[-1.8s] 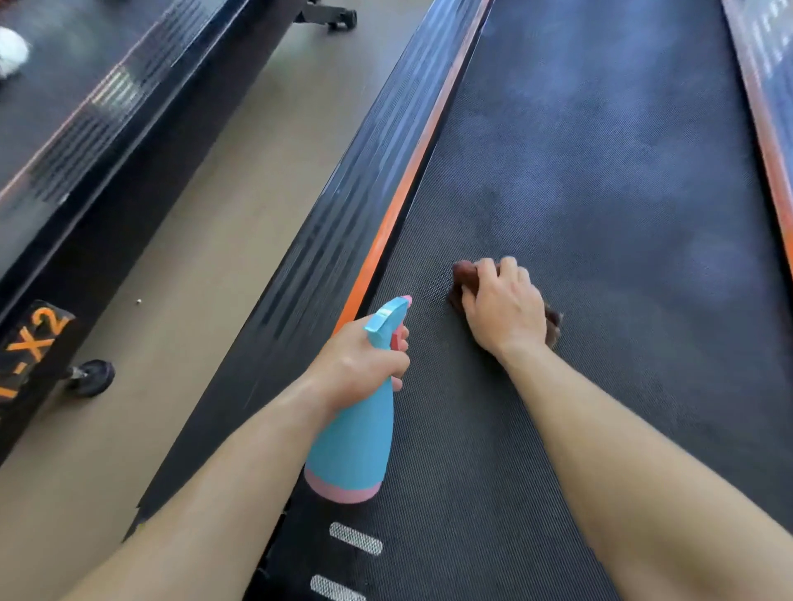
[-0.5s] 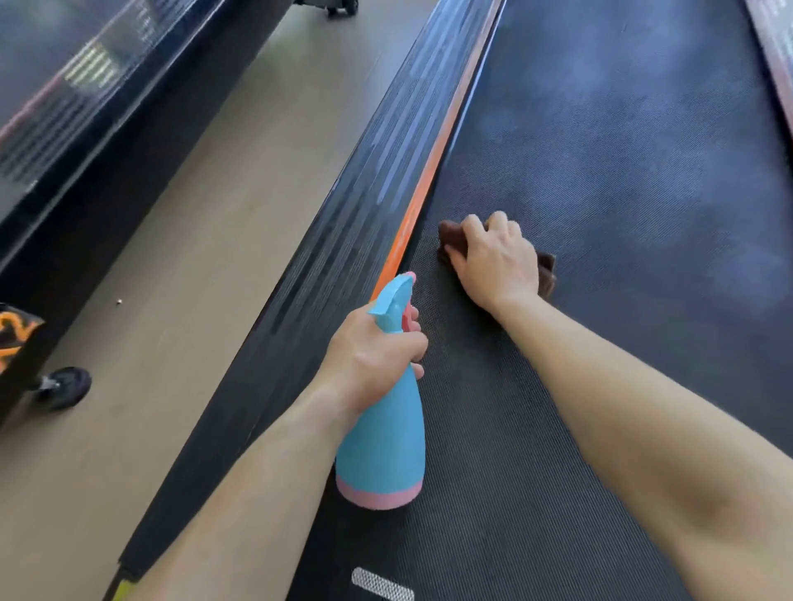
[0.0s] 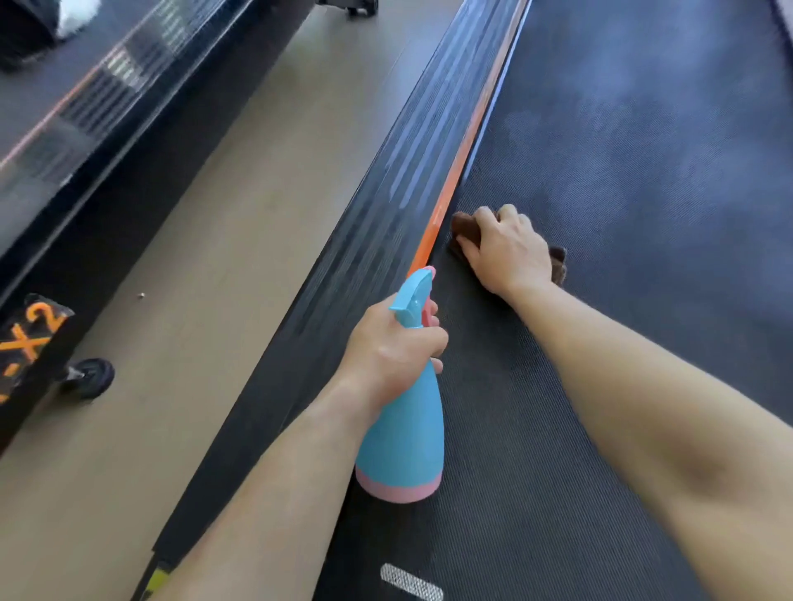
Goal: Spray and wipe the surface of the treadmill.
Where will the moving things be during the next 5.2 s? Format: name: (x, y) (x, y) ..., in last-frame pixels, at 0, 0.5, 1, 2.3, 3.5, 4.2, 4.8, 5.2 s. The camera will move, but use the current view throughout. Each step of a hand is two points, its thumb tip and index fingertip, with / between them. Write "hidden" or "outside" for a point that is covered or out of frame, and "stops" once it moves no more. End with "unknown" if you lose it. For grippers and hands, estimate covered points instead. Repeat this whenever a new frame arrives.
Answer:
blue and pink spray bottle: (405, 399) (400, 400) (399, 398) (454, 418) (507, 423) (498, 406) (503, 413) (523, 420)
brown cleaning cloth: (507, 250) (489, 260) (496, 260) (595, 422) (696, 331) (639, 406) (649, 389) (687, 445)
left hand: (436, 342)/(450, 280) (435, 342)/(446, 307) (432, 340)/(442, 313) (507, 373)/(525, 339) (566, 384)/(587, 357) (552, 365)/(568, 347) (564, 375)/(576, 352) (599, 390)/(602, 359)
right hand: (462, 236)/(481, 225) (442, 248)/(464, 237) (449, 249)/(470, 236) (540, 405)/(553, 390) (643, 299)/(665, 294) (577, 398)/(590, 381) (592, 378)/(608, 360) (618, 431)/(629, 412)

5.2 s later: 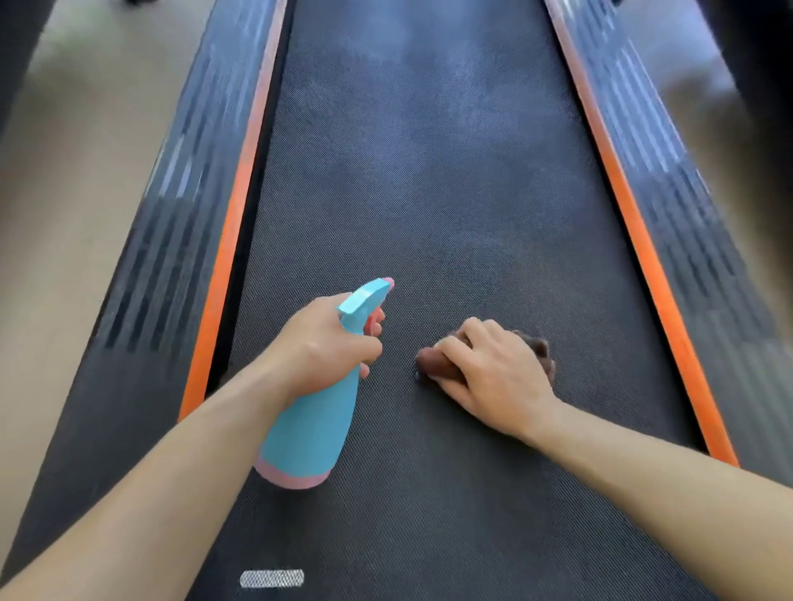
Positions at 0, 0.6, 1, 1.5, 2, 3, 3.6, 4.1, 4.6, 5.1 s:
blue and pink spray bottle: (320, 399) (345, 404) (336, 424) (419, 394) (425, 390) (296, 351) (303, 357) (368, 389) (446, 457) (454, 469)
brown cleaning cloth: (484, 362) (544, 348) (569, 370) (570, 322) (597, 298) (445, 286) (450, 290) (567, 442) (627, 455) (659, 486)
left hand: (371, 349)/(388, 316) (392, 358)/(417, 327) (384, 378)/(410, 348) (478, 356)/(484, 338) (480, 353)/(492, 320) (337, 303)/(358, 257) (346, 311)/(367, 278) (427, 355)/(436, 328) (505, 428)/(533, 404) (522, 444)/(552, 400)
right hand: (430, 370)/(442, 349) (497, 348)/(506, 329) (518, 368)/(528, 347) (524, 308)/(544, 298) (551, 275)/(573, 267) (395, 279)/(414, 263) (398, 282)/(417, 267) (510, 430)/(519, 407) (571, 427)/(589, 413) (609, 459)/(624, 437)

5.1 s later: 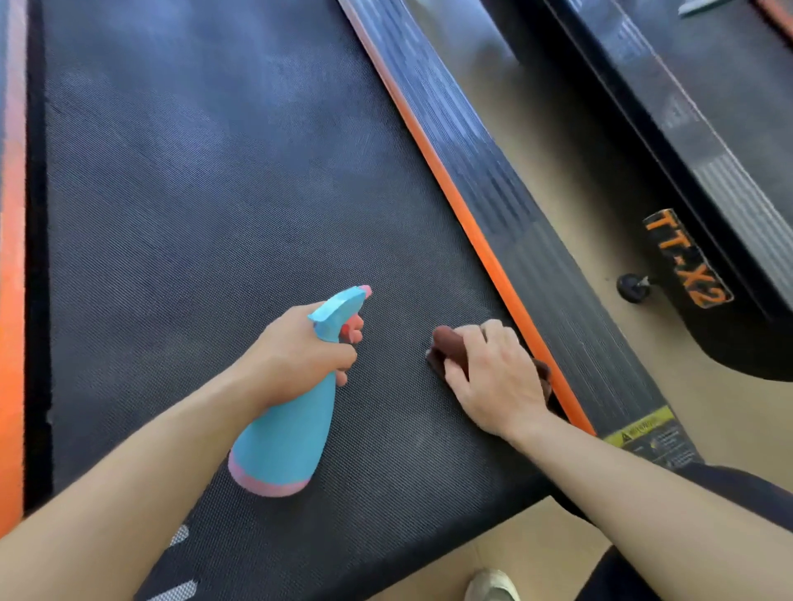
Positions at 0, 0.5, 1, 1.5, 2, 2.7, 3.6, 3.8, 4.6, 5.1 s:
blue and pink spray bottle: (296, 404) (291, 400) (300, 405) (297, 404) (298, 402) (288, 398) (227, 377) (244, 378) (229, 465) outside
brown cleaning cloth: (486, 364) (463, 312) (491, 335) (497, 346) (480, 341) (438, 316) (372, 296) (416, 419) (397, 344) (356, 399)
left hand: (346, 361)/(373, 320) (337, 354)/(358, 321) (355, 361)/(379, 322) (350, 363)/(375, 326) (349, 359)/(368, 330) (331, 347)/(357, 298) (267, 326)/(284, 299) (283, 330)/(305, 299) (268, 396)/(272, 340) outside/(147, 506)
right hand: (446, 357)/(458, 337) (445, 315)/(451, 278) (477, 335)/(494, 318) (483, 352)/(498, 334) (460, 345)/(474, 318) (411, 310)/(418, 290) (329, 282)/(338, 263) (371, 417)/(376, 391) (355, 334)/(362, 319) (305, 408)/(308, 382)

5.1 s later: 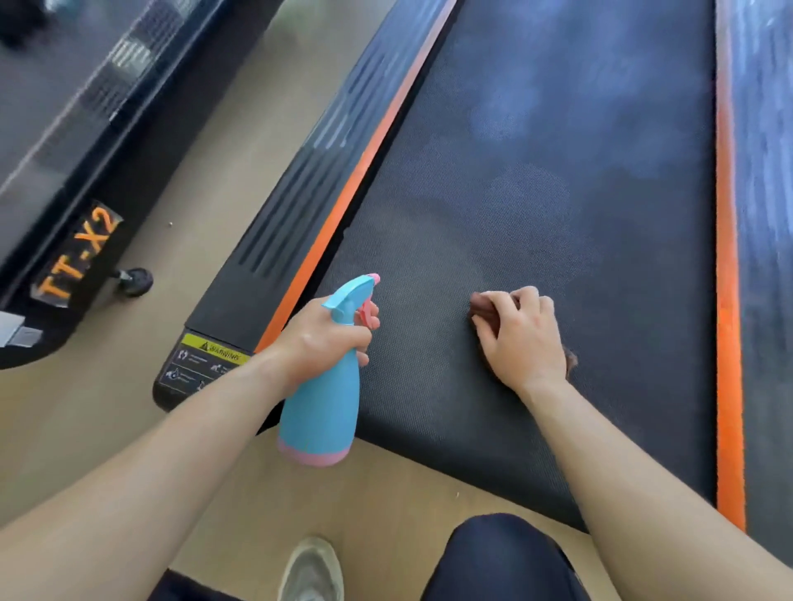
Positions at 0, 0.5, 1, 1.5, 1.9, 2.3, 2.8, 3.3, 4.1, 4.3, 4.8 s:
blue and pink spray bottle: (328, 380) (314, 386) (284, 347) (292, 329) (287, 312) (284, 307) (281, 307) (277, 304) (305, 319) (320, 322) (305, 327)
brown cleaning cloth: (517, 337) (494, 346) (442, 235) (420, 234) (418, 241) (400, 274) (384, 287) (375, 292) (471, 258) (453, 343) (448, 355)
left hand: (361, 336)/(387, 285) (350, 348)/(367, 328) (316, 304)/(340, 257) (319, 289)/(340, 242) (317, 272)/(338, 249) (317, 276)/(335, 233) (310, 271)/(322, 251) (303, 270)/(315, 252) (341, 281)/(359, 249) (357, 283)/(373, 259) (342, 292)/(355, 272)
right hand: (479, 316)/(490, 303) (457, 325)/(471, 308) (410, 212)/(427, 204) (388, 223)/(399, 209) (386, 224)/(398, 214) (368, 267)/(378, 255) (349, 283)/(358, 270) (333, 286)/(347, 275) (443, 238)/(458, 228) (420, 327)/(426, 313) (415, 341)/(422, 327)

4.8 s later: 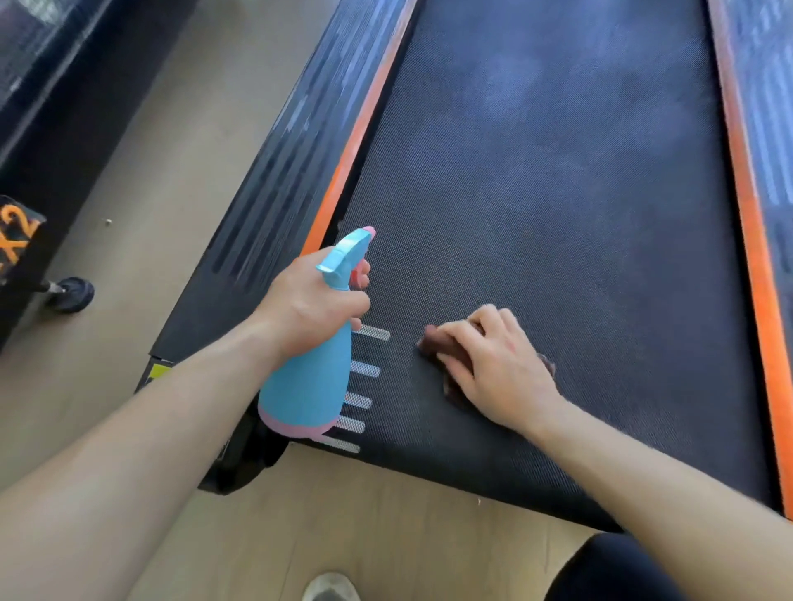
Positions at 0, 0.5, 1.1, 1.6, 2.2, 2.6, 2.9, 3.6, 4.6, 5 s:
blue and pink spray bottle: (316, 349) (288, 350) (385, 354) (475, 374) (319, 410) (261, 472) (267, 495) (243, 538) (228, 427) (234, 415)
brown cleaning cloth: (482, 364) (454, 365) (590, 324) (611, 310) (490, 320) (422, 333) (411, 387) (410, 295) (375, 313) (371, 336)
left hand: (359, 302)/(371, 275) (326, 305)/(352, 259) (428, 310)/(449, 282) (541, 347)/(547, 310) (356, 358)/(389, 300) (295, 407)/(323, 341) (297, 426)/(320, 357) (286, 471)/(300, 404) (265, 373)/(287, 322) (274, 359)/(293, 315)
right hand: (443, 351)/(447, 332) (412, 354)/(417, 335) (562, 293)/(569, 278) (586, 280)/(597, 271) (449, 306)/(461, 296) (378, 319)/(390, 302) (365, 398)/(370, 369) (376, 273)/(395, 262) (324, 305)/(339, 290) (322, 338)/(337, 322)

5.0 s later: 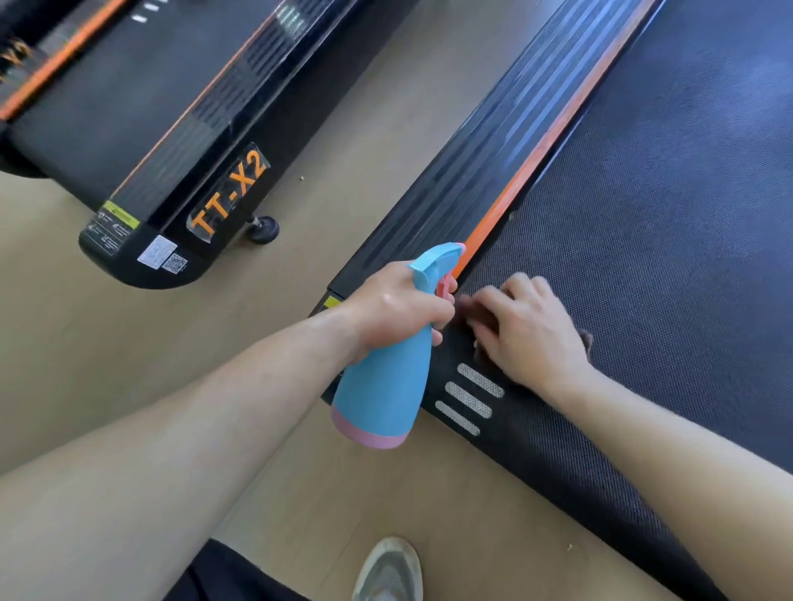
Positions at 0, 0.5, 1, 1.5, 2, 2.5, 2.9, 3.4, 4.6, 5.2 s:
blue and pink spray bottle: (393, 356) (387, 347) (402, 339) (451, 333) (571, 365) outside (737, 540) (782, 522) (785, 503) outside
brown cleaning cloth: (520, 330) (518, 314) (532, 307) (590, 318) (712, 437) outside outside outside outside outside
left hand: (442, 318)/(463, 284) (434, 310)/(456, 281) (451, 307)/(471, 275) (502, 302)/(521, 274) (643, 342)/(651, 325) outside outside outside outside outside
right hand: (473, 316)/(489, 306) (472, 293)/(488, 287) (491, 287)/(508, 281) (548, 294)/(566, 290) (669, 389)/(683, 381) outside outside outside outside outside

